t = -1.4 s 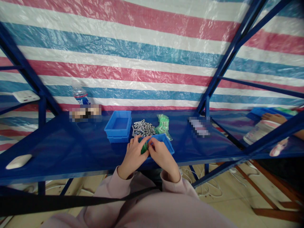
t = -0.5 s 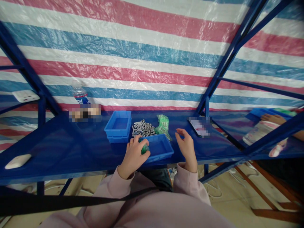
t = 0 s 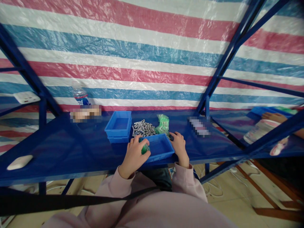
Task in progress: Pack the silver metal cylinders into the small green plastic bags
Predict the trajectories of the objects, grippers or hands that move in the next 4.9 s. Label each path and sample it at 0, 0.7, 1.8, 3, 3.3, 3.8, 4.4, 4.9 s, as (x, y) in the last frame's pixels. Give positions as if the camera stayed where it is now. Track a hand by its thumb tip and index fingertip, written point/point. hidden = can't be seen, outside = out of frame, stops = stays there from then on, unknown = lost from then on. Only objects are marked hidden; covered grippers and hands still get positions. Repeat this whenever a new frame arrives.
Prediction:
small green plastic bag: (170, 136) (175, 131) (148, 147) hidden hidden hidden hidden hidden
small green plastic bag: hidden hidden hidden hidden hidden (166, 132) (167, 132) (171, 127)
left hand: (146, 151)/(149, 147) (146, 151)/(149, 147) (148, 150)/(149, 139) stops
right hand: (168, 138)/(169, 133) (175, 131)/(177, 132) (150, 144)/(150, 147) (153, 146)/(150, 150) (159, 138)/(154, 137) (165, 133)/(166, 130) (168, 133)/(171, 132) (174, 128)/(176, 125)

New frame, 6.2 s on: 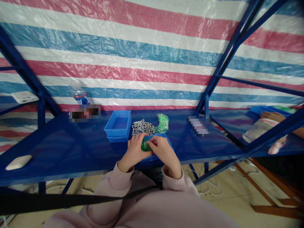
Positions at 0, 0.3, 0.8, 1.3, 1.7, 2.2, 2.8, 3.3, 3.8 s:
small green plastic bag: hidden hidden hidden hidden (160, 129) (162, 129) (163, 129) (166, 130) (152, 142)
right hand: (149, 141)/(150, 146) (148, 142)/(149, 148) (150, 144)/(150, 149) (156, 136)/(153, 137) (164, 130)/(163, 126) (161, 132)/(165, 127) (165, 133)/(166, 132) (166, 131)/(170, 134) (155, 144)/(158, 144)

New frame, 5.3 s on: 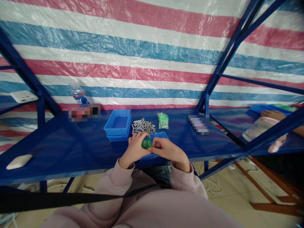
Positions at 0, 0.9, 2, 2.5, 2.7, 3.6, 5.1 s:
pile of small green plastic bags: (163, 120) (163, 121) hidden (166, 127) stops
small green plastic bag: hidden hidden hidden (171, 132) (171, 131) (177, 126) (150, 143)
right hand: (149, 149)/(154, 150) (160, 115)/(162, 107) unknown

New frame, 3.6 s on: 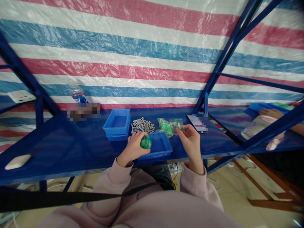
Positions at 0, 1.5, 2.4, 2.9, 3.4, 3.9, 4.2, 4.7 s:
small green plastic bag: (176, 125) (150, 142) hidden hidden hidden hidden hidden hidden
left hand: (148, 149)/(148, 138) (151, 149)/(149, 137) (154, 147)/(153, 138) (152, 147)/(153, 140) stops
right hand: (176, 128)/(179, 130) (153, 143)/(153, 145) (152, 142)/(153, 146) (165, 131)/(162, 132) (167, 133)/(171, 125) (168, 134)/(172, 127) (169, 132)/(171, 129) (168, 132)/(169, 126)

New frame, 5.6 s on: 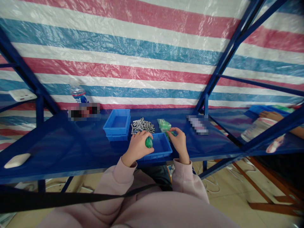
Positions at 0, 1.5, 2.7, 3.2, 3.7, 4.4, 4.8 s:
small green plastic bag: (171, 133) (153, 142) (151, 142) hidden hidden hidden hidden
right hand: (169, 131)/(169, 131) (156, 140)/(156, 141) (154, 141)/(152, 142) (154, 142)/(151, 145) (154, 144)/(150, 144) (171, 134)/(172, 127) (169, 137)/(171, 130)

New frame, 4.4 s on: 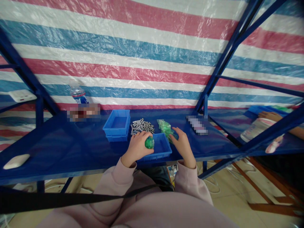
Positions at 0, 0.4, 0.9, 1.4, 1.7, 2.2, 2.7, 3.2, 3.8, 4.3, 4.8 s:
small green plastic bag: (174, 136) (171, 136) (178, 135) (181, 130) (171, 133) (159, 142) (153, 142) hidden hidden hidden hidden
right hand: (171, 134)/(171, 128) (168, 138)/(171, 130) (175, 137)/(181, 130) (181, 131)/(179, 128) (171, 133)/(169, 128) (160, 140)/(159, 136) (155, 140)/(154, 138) (156, 139)/(154, 135) (159, 138)/(156, 133) (170, 137)/(175, 131) (167, 135)/(172, 135)

